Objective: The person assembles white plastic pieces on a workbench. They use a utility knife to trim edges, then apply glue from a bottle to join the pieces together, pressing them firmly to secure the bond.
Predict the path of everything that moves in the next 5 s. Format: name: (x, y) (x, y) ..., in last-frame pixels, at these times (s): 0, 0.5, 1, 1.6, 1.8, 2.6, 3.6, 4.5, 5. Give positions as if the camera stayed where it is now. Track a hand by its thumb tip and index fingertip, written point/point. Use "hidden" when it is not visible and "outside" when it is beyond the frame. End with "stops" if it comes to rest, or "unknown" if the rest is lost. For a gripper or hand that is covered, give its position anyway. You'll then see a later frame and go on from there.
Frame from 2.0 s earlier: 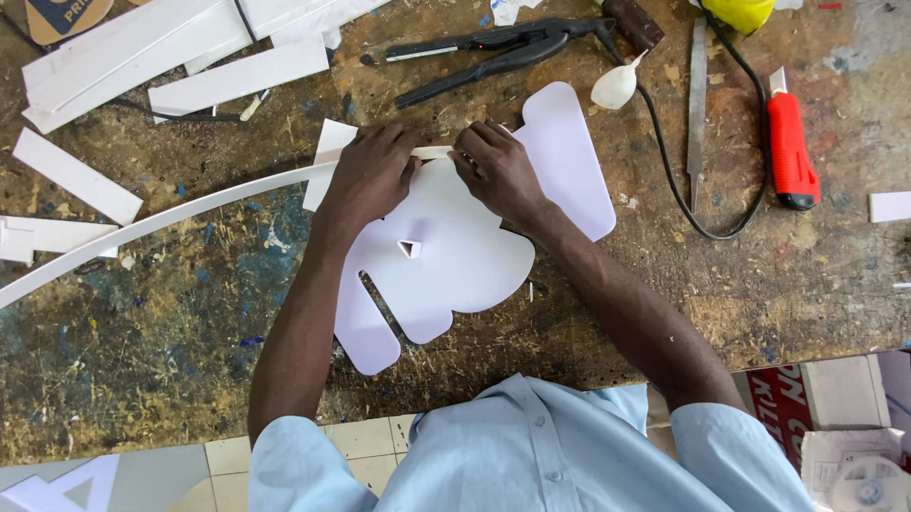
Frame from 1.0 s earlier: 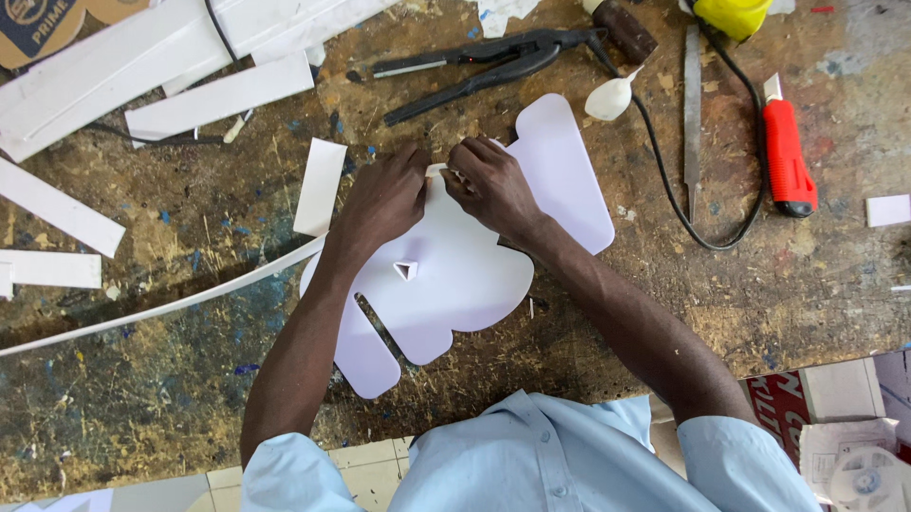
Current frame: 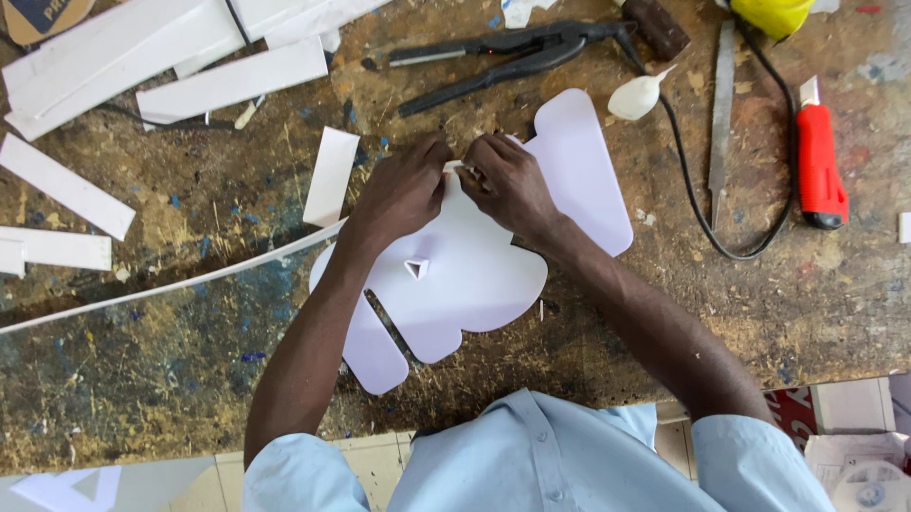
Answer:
long white plastic strip: (221, 272) (209, 281) (211, 281) (217, 279) (224, 280) (214, 286) (233, 279) (307, 153) (306, 155)
right hand: (460, 167)/(471, 166) (460, 169)/(472, 165) (458, 166)/(471, 168) (464, 165)/(467, 165) (465, 166)/(466, 165) (454, 172)/(467, 166) (479, 177)/(485, 164) (479, 161)/(478, 155) (476, 160)/(474, 155)

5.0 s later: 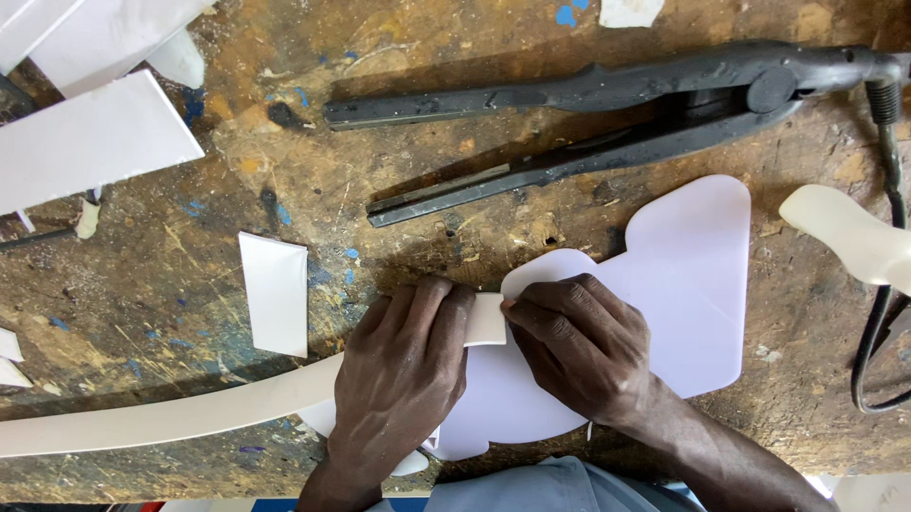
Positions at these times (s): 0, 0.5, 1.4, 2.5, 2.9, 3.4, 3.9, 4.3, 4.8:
long white plastic strip: (214, 411) (212, 409) (204, 450) (168, 478) (164, 470) (161, 464) (186, 474) (201, 486) (222, 494)
white plastic letter cutout: (541, 353) (541, 353) (541, 353) (541, 353) (541, 353) (541, 353) (541, 353) (538, 352) (557, 389)
small white glue bottle: (851, 236) (851, 236) (851, 236) (851, 236) (851, 236) (851, 236) (851, 236) (686, 360) (656, 346)
left hand: (436, 316)/(463, 297) (433, 314)/(461, 305) (445, 313)/(462, 302) (460, 313)/(460, 294) (451, 312)/(457, 283) (453, 302)/(454, 277) (486, 302)/(492, 279) (531, 320)/(533, 290) (568, 346)/(573, 312)
right hand: (513, 309)/(509, 306) (510, 310)/(512, 304) (526, 308)/(507, 299) (515, 296)/(511, 295) (515, 296)/(513, 294) (512, 288)/(502, 268) (841, 317)/outside (678, 401)/(728, 366) (641, 376)/(664, 352)

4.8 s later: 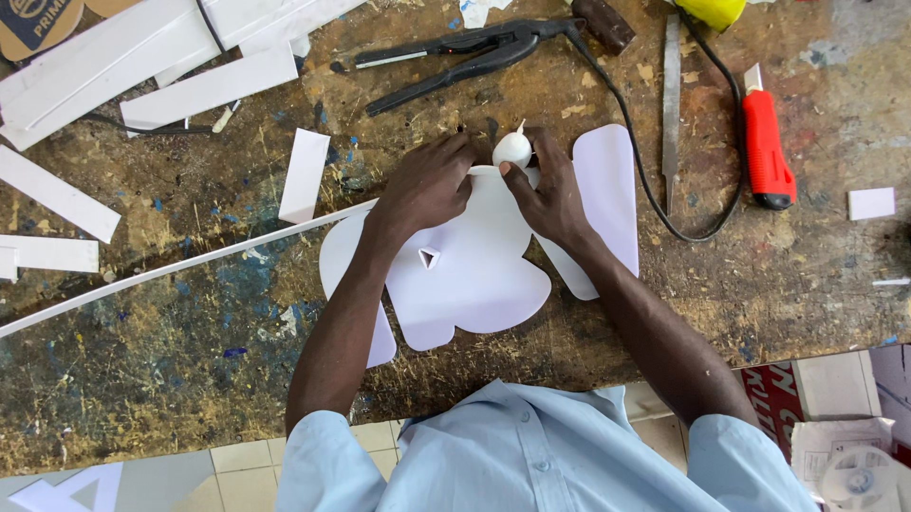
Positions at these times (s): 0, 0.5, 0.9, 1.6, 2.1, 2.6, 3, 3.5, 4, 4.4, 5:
long white plastic strip: (242, 246) (273, 206) (305, 181) (286, 206) (262, 232) (251, 236) (253, 235) (259, 234) (265, 231) stops
small white glue bottle: (512, 149) (527, 141) (533, 147) (529, 136) (562, 187) (516, 191) (508, 198) (505, 199) (505, 203) (519, 196) (516, 197)
left hand: (472, 173)/(476, 161) (455, 174)/(463, 167) (451, 186)/(468, 173) (446, 188)/(464, 169) (464, 184)/(464, 171) (470, 172)/(476, 161) (471, 169)/(477, 157) (470, 169)/(476, 157) (472, 169)/(473, 162) (474, 170)/(471, 164) (467, 175)/(471, 166)
right hand: (505, 160)/(513, 144) (514, 148)/(524, 140) (512, 152)/(529, 127) (522, 141)/(548, 104) (536, 202)/(556, 172) (494, 198)/(505, 176) (485, 204)/(495, 185) (485, 204)/(496, 188) (482, 207)/(494, 190) (495, 200)/(511, 183) (494, 201)/(508, 184)

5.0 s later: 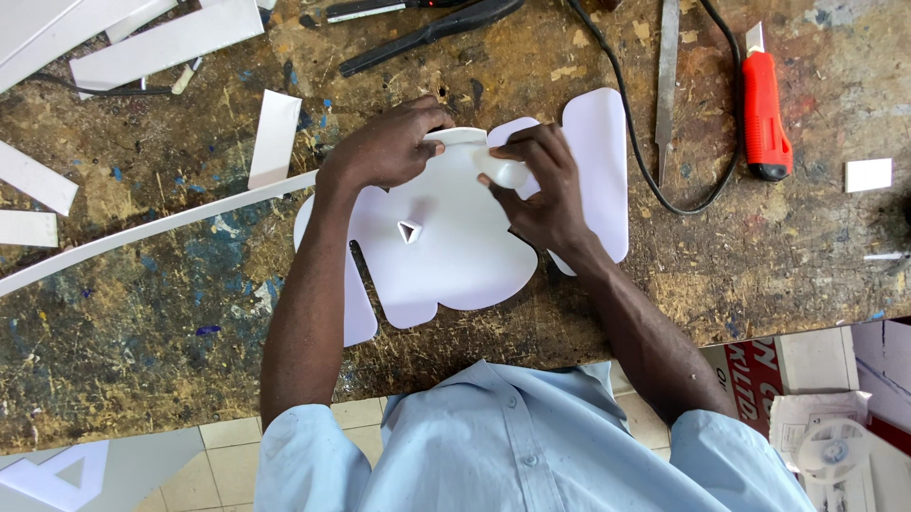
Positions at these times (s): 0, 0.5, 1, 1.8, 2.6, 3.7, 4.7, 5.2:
long white plastic strip: (235, 202) (234, 203) (237, 205) (245, 184) (269, 165) (274, 179) (255, 210) (234, 258)
small white glue bottle: (501, 168) (513, 165) (533, 142) (470, 61) stops
left hand: (449, 144)/(454, 134) (446, 141)/(451, 127) (405, 157)/(406, 143) (396, 159)/(406, 142) (376, 153)/(391, 151) (380, 173)/(401, 159) (384, 195)/(404, 157) (402, 171)/(406, 153)
right hand: (477, 171)/(492, 153) (490, 165)/(506, 149) (518, 150)/(542, 130) (459, 143)/(476, 119) (458, 142)/(461, 140) (453, 140)/(462, 140) (472, 145)/(461, 137) (446, 140)/(443, 133)

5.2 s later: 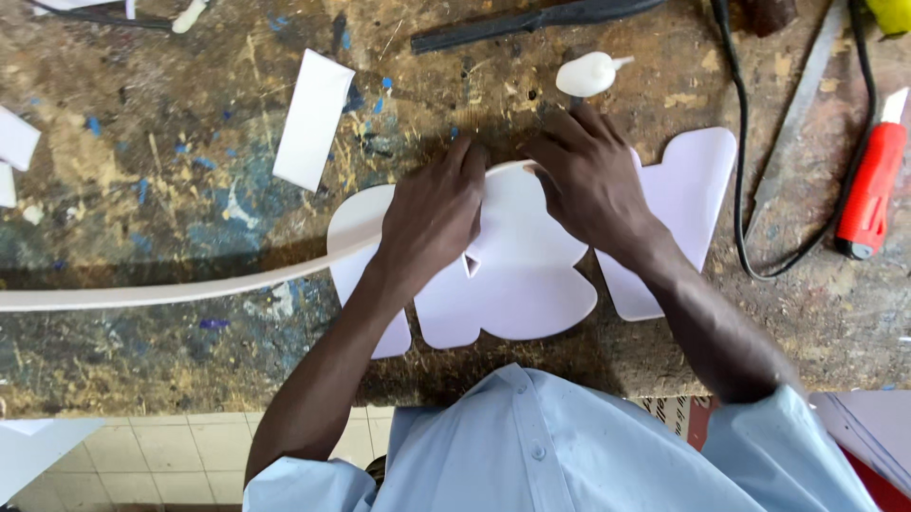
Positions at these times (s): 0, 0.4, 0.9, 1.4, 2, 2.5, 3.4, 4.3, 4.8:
long white plastic strip: (263, 280) (250, 290) (253, 296) (264, 286) (277, 281) (274, 285) (290, 283) (297, 291) (294, 295)
white plastic letter cutout: (527, 249) (527, 249) (527, 249) (527, 249) (528, 253) (538, 263) (544, 258) (545, 257) (551, 262)
small white glue bottle: (587, 74) (587, 74) (590, 75) (620, 193) (585, 220) (567, 224) (565, 224) (596, 208) (657, 142)
left hand: (469, 189)/(477, 167) (465, 184)/(470, 164) (472, 181)/(473, 171) (473, 183)/(474, 161) (477, 183)/(471, 166) (499, 163)/(479, 178) (505, 155)/(483, 182) (507, 160)/(480, 189) (517, 162)/(470, 192)
right hand: (531, 162)/(531, 156) (554, 171)/(541, 136) (570, 106)/(583, 62) (588, 217)/(625, 169) (560, 228)/(581, 207) (551, 227)/(573, 209) (547, 231)/(564, 220) (571, 216)/(593, 197) (626, 163)/(636, 136)

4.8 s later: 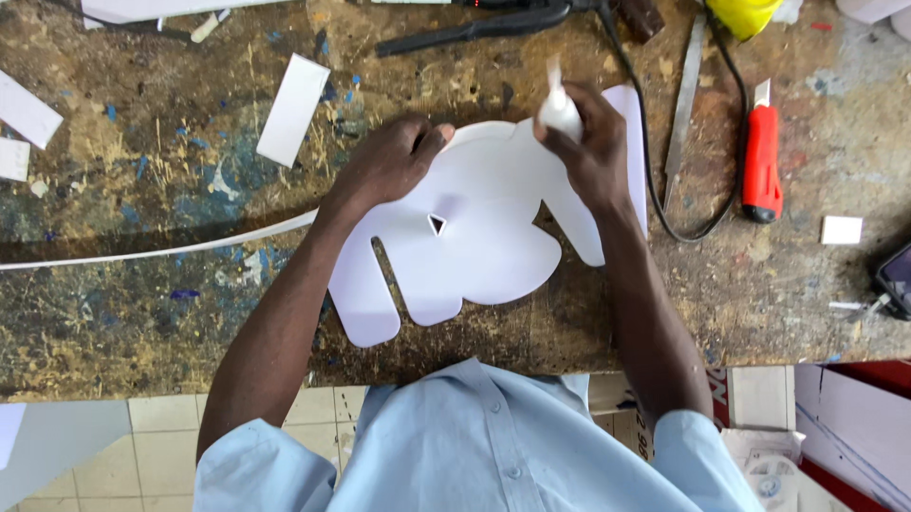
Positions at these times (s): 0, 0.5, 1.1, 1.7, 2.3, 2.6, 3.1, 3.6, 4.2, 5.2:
long white plastic strip: (253, 236) (216, 250) (259, 168) (278, 117) (282, 150) (276, 166) (277, 169) (276, 160) (265, 182) (253, 195)
white plastic letter cutout: (484, 219) (480, 222) (478, 231) (472, 208) (466, 213) (462, 220) stops
small white glue bottle: (559, 115) (505, 82) stops
left hand: (449, 131)/(413, 159) (441, 139)/(436, 156) (480, 131)/(472, 144) (412, 137)/(418, 135) (410, 176)/(414, 152) (400, 198)/(417, 166) (396, 170)/(417, 162) (399, 180)/(422, 152) (403, 169)/(420, 153) (415, 159)/(423, 151)
right hand: (532, 124)/(542, 110) (526, 123)/(544, 75) (519, 185)/(531, 167) (493, 152)/(495, 151) (490, 164)/(499, 161) (491, 164)/(499, 159) (491, 164)/(499, 161) (468, 140)/(480, 148) (473, 146)/(466, 157) (472, 145)/(457, 142)

